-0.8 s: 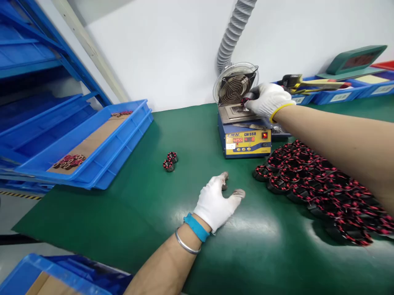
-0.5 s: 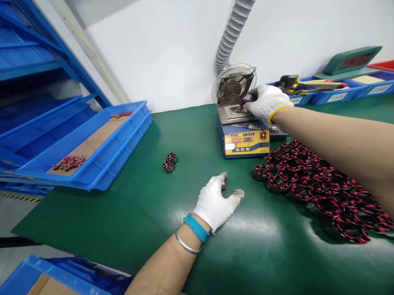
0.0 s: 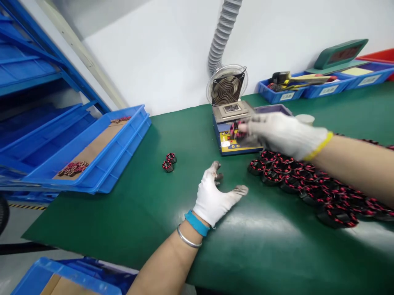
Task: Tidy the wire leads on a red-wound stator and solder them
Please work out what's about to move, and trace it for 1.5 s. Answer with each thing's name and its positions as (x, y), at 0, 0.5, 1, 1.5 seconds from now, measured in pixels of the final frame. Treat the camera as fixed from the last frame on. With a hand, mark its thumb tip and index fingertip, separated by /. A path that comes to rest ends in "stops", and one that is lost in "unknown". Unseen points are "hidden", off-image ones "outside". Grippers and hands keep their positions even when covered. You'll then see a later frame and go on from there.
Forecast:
red-wound stator: (237, 129) (260, 215) (269, 229) (269, 232)
left hand: (246, 190)/(220, 163) (287, 234)/(263, 202) (288, 254)/(277, 225) (298, 263)/(276, 225)
right hand: (235, 128)/(232, 126) (376, 203)/outside outside outside

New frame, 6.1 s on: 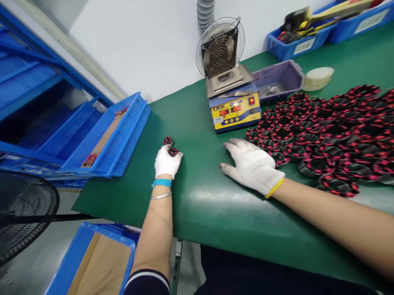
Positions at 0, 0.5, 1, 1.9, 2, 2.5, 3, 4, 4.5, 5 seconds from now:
red-wound stator: (173, 152) (232, 173) (228, 173) (235, 184) (230, 181) (228, 183) (230, 187) (230, 188) (225, 183) (233, 189)
left hand: (181, 153)/(173, 145) (236, 189)/(226, 153) (240, 179)/(226, 171) (234, 191)/(236, 172) (231, 188)/(233, 171) (228, 190)/(232, 173) (233, 198)/(237, 183) (235, 200)/(237, 186) (235, 198)/(235, 187) (237, 197)/(238, 196)
right hand: (222, 162)/(225, 144) (243, 183)/(237, 164) (246, 178)/(240, 157) (250, 178)/(250, 174) (255, 175)/(253, 170) (255, 176)/(254, 171) (255, 180)/(257, 177) (252, 183)/(249, 178) (265, 178)/(254, 172) (264, 189)/(250, 187)

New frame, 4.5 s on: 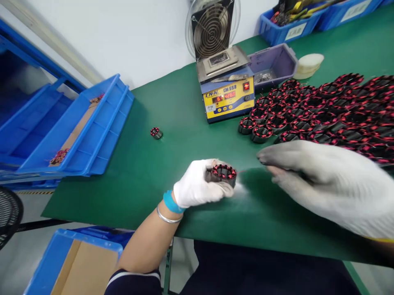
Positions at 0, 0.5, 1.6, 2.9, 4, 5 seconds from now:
red-wound stator: (222, 175) (230, 182) (232, 180) (240, 162) (240, 155) (243, 155)
left hand: (233, 192)/(232, 180) (236, 191)/(235, 188) (240, 162)/(234, 166) (242, 173)/(232, 183) (236, 165)/(227, 173) (221, 170)/(223, 186)
right hand: (265, 169)/(251, 163) (264, 181)/(247, 178) (243, 188)/(243, 182) (241, 164)/(238, 146) (242, 155)/(238, 138) (243, 163)/(242, 137)

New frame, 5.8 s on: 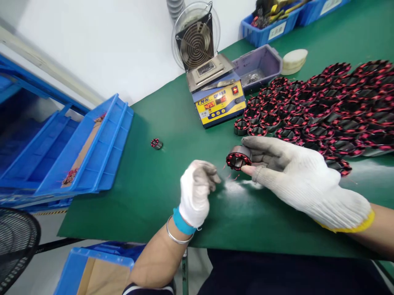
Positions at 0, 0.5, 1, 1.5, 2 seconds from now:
red-wound stator: (238, 158) (235, 94) (200, 44) (199, 50) (195, 77)
left hand: (205, 163)/(214, 173) (233, 183)/(237, 186) (263, 203)/(240, 196) (267, 205)/(240, 194) (223, 162)/(210, 147)
right hand: (239, 163)/(236, 140) (232, 99)/(244, 80) (192, 47)/(208, 41) (194, 50)/(204, 44) (190, 70)/(202, 58)

